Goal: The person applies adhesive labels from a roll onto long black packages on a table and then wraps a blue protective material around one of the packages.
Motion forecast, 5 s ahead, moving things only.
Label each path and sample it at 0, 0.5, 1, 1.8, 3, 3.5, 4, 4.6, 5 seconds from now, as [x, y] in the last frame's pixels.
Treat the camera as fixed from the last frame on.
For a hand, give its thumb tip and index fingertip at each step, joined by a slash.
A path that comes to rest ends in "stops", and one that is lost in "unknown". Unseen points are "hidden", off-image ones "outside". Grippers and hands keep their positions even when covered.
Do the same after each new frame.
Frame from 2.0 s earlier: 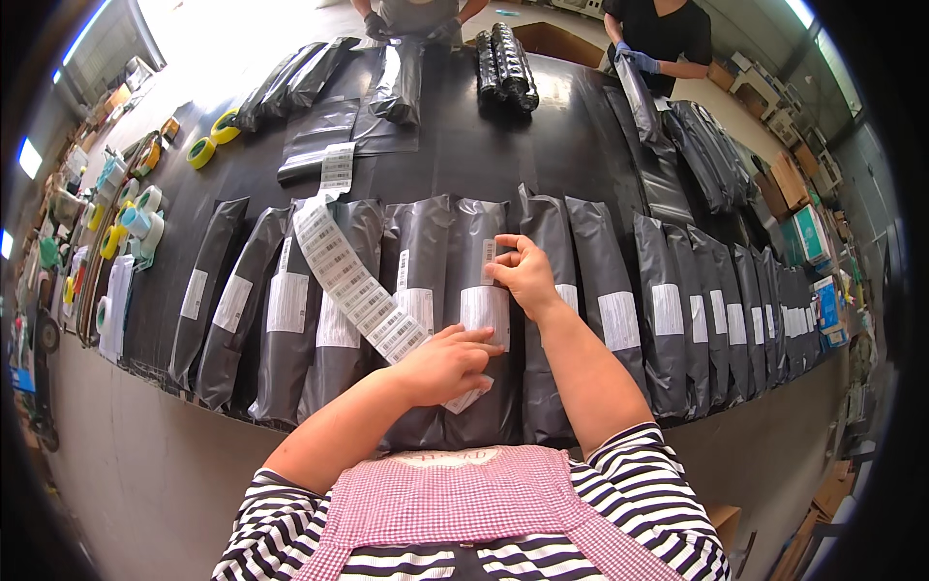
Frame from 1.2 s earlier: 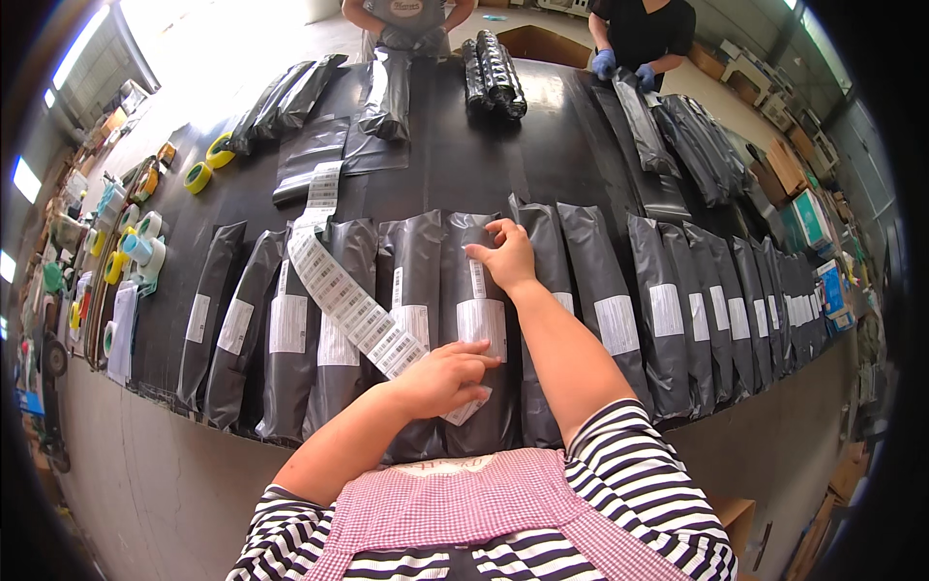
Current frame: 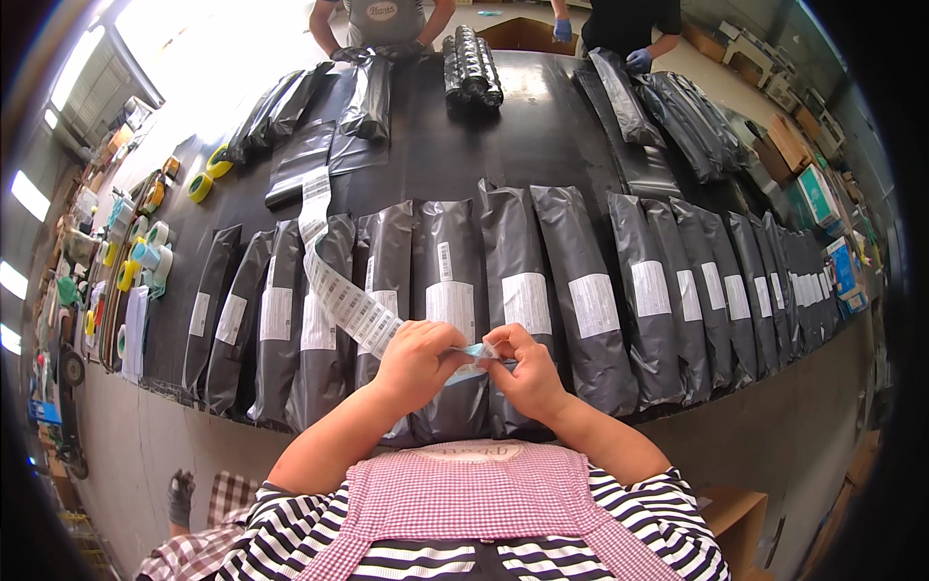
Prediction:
long strip of barcode labels: [343, 301] [339, 291] [372, 280] [377, 287] [397, 281] [433, 284] [466, 296] [477, 282] [476, 282]
small barcode sticker: [486, 350] [550, 250] [530, 251] [524, 260] [523, 252] stops
small barcode sticker: hidden hidden hidden hidden hidden [592, 322] [617, 261] [584, 251] [586, 253]
left hand: [466, 358]/[457, 349] [481, 332]/[471, 319] [528, 354]/[520, 343] [526, 359]/[519, 350] [526, 328]/[530, 308] [562, 325]/[559, 317] [593, 344]/[576, 330] [604, 360]/[588, 354] [604, 360]/[587, 354]
right hand: [483, 360]/[489, 345] [545, 255]/[547, 257] [529, 260]/[529, 256] [523, 274]/[526, 255] [540, 344]/[550, 329] [568, 333]/[573, 331] [602, 261]/[602, 256] [573, 260]/[573, 250] [574, 268]/[575, 247]

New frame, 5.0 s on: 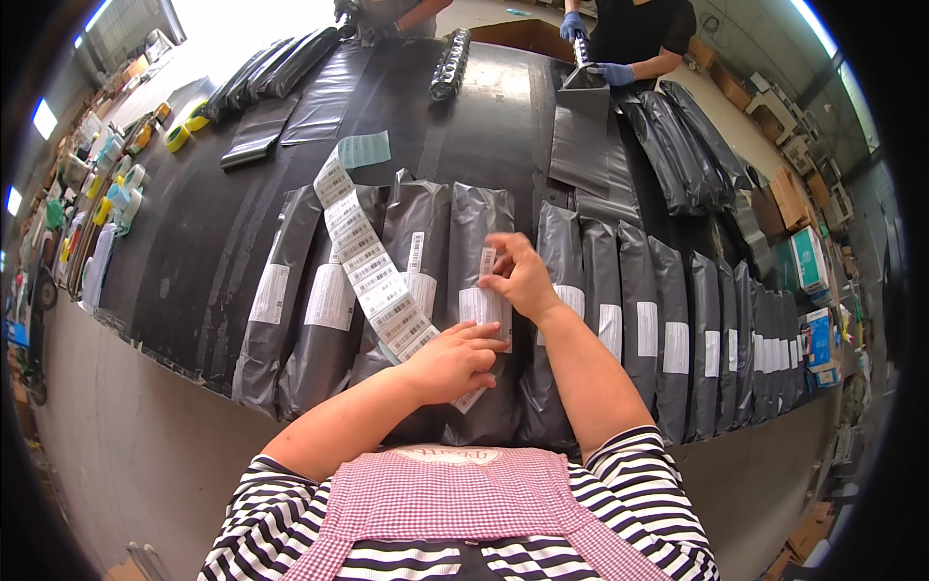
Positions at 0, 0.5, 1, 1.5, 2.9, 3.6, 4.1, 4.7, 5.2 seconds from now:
long strip of barcode labels: [369, 273] [367, 266] [418, 265] [426, 274] [418, 272] [453, 274] [458, 290] [469, 317] [469, 318]
small barcode sticker: hidden hidden [537, 336] [587, 295] [555, 266] [570, 268] stops
small barcode sticker: hidden hidden hidden hidden hidden [589, 358] [620, 349] [598, 281] [592, 283]
left hand: [490, 384]/[474, 373] [490, 375]/[472, 364] [523, 340]/[518, 329] [542, 348]/[527, 336] [548, 373]/[542, 362] [575, 363]/[562, 342] [584, 342]/[564, 336] [581, 388]/[573, 379] [577, 386]/[580, 373]
right hand: [483, 278]/[490, 255] [496, 238]/[500, 242] [529, 351]/[533, 336] [582, 297]/[586, 295] [549, 272]/[565, 250] [578, 368]/[589, 358] [614, 343]/[617, 343] [592, 288]/[599, 265] [585, 289]/[597, 268]

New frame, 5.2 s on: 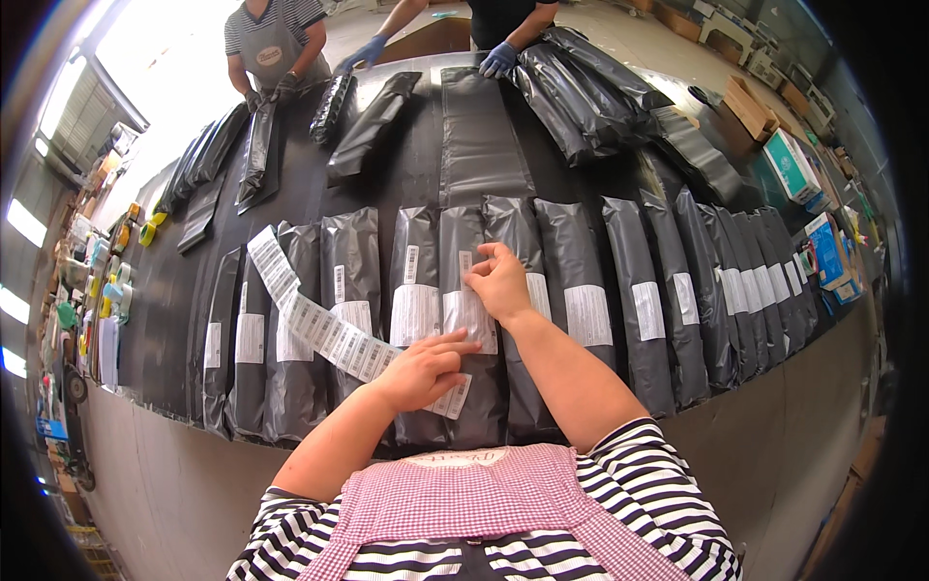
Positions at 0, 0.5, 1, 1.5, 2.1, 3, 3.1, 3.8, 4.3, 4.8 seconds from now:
long strip of barcode labels: [328, 334] [323, 334] [325, 339] [333, 333] [352, 338] [371, 335] [371, 335] [371, 336] [372, 357] [412, 358]
small barcode sticker: hidden hidden hidden hidden [522, 324] [515, 250] [516, 249] [511, 257] [522, 251] [522, 251]
left hand: [461, 378]/[466, 364] [462, 379]/[449, 374] [457, 378]/[447, 373] [471, 340]/[455, 340] [500, 323]/[484, 319] [517, 364]/[530, 341] [516, 364]/[533, 339] [516, 366]/[507, 355] [527, 333]/[515, 323] [560, 325]/[553, 314]
right hand: [468, 276]/[481, 250] [461, 257]/[476, 230] [440, 312]/[452, 265] [490, 362]/[480, 343] [526, 327]/[533, 325] [516, 259]/[526, 230] [515, 259]/[525, 230] [504, 241]/[525, 205] [533, 343]/[539, 327] [571, 331]/[578, 324]

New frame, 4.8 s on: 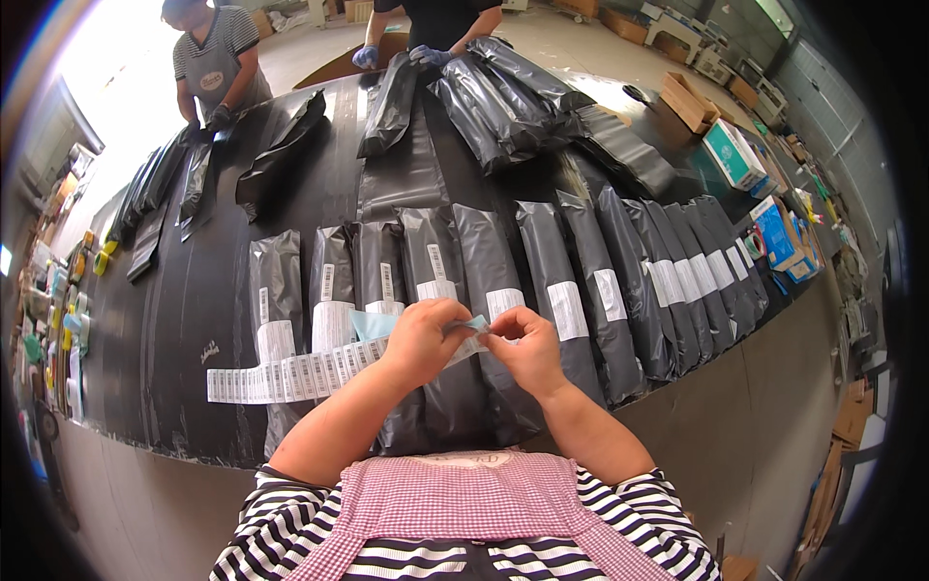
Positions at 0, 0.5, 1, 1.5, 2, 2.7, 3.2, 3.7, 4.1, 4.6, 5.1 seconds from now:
long strip of barcode labels: [328, 372] [373, 378] [395, 380] [392, 371] [377, 383] [375, 384] [385, 376] [422, 365] [424, 355] [435, 347] [432, 350]
small barcode sticker: hidden [504, 331] [521, 327] [524, 267] [483, 270] [481, 275] [490, 271] stops
small barcode sticker: hidden hidden hidden hidden hidden hidden hidden [553, 327] [570, 304] [552, 261] [544, 264]
left hand: [469, 332]/[461, 322] [484, 338]/[486, 330] [517, 335]/[502, 334] [528, 356]/[516, 344] [508, 366]/[505, 348] [511, 367]/[497, 361] [516, 341]/[495, 339] [539, 330]/[525, 325] [540, 320]/[514, 324] [563, 369]/[546, 361] [559, 370]/[544, 361]
right hand: [483, 337]/[490, 330] [509, 349]/[507, 329] [516, 342]/[520, 337] [520, 269]/[519, 262] [482, 277]/[479, 268] [475, 265]/[487, 236] [514, 324]/[515, 308] [553, 337]/[547, 327] [568, 301]/[569, 306] [547, 271]/[548, 262] [541, 274]/[543, 267]

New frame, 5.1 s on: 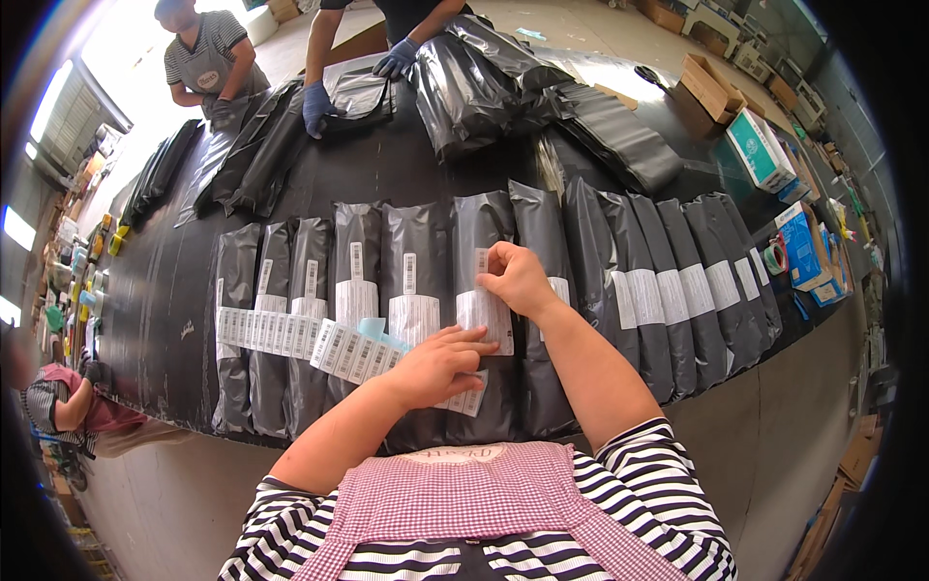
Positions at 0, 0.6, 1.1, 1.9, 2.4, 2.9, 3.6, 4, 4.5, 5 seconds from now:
long strip of barcode labels: [340, 350] [339, 348] [338, 352] [339, 350] [341, 348] [333, 348] [374, 339] [405, 345] stops
small barcode sticker: hidden hidden hidden hidden hidden hidden [589, 286] [533, 254] [528, 257] [522, 261]
left hand: [479, 387]/[464, 375] [478, 387]/[459, 376] [480, 386]/[463, 376] [481, 387]/[461, 378] [478, 385]/[461, 377] [484, 353]/[456, 341] [534, 349]/[515, 340] [545, 377]/[530, 368] stops
right hand: [481, 276]/[485, 268] [479, 280]/[484, 270] [486, 265]/[490, 258] [477, 281]/[481, 270] [475, 246]/[497, 224] [477, 361]/[487, 344] [584, 291]/[585, 291] [536, 261]/[539, 237] [530, 268]/[538, 230] [519, 237]/[539, 207]

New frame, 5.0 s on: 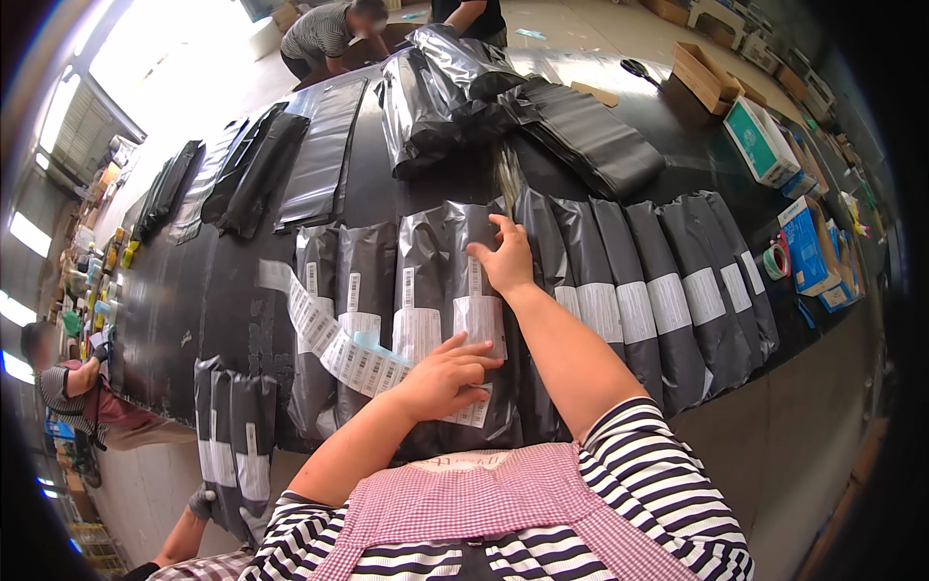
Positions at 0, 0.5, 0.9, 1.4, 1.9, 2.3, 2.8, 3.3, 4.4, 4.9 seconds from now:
long strip of barcode labels: [348, 360] [367, 357] [423, 367] [424, 368] [416, 374] [415, 370] [404, 370] [403, 359] [479, 358] [494, 345]
small barcode sticker: hidden hidden [567, 332] [549, 257] [529, 264] [531, 268] [522, 270] [547, 266] stops
small barcode sticker: hidden hidden hidden hidden hidden hidden hidden hidden [689, 268] [570, 257]
left hand: [482, 396]/[468, 388] [505, 344]/[482, 340] [549, 335]/[535, 326] [539, 381]/[531, 372] [530, 384]/[517, 377] [530, 384]/[518, 377] [526, 382]/[516, 372] [542, 365]/[526, 355] [615, 361]/[600, 357] [610, 372]/[602, 366]
right hand: [470, 250]/[493, 218] [508, 360]/[512, 343] [568, 338]/[571, 334] [548, 269]/[550, 248] [533, 276]/[539, 234] [527, 282]/[544, 231] [517, 263]/[535, 228] [552, 349]/[564, 317] [683, 269]/[681, 267] [574, 261]/[575, 221]

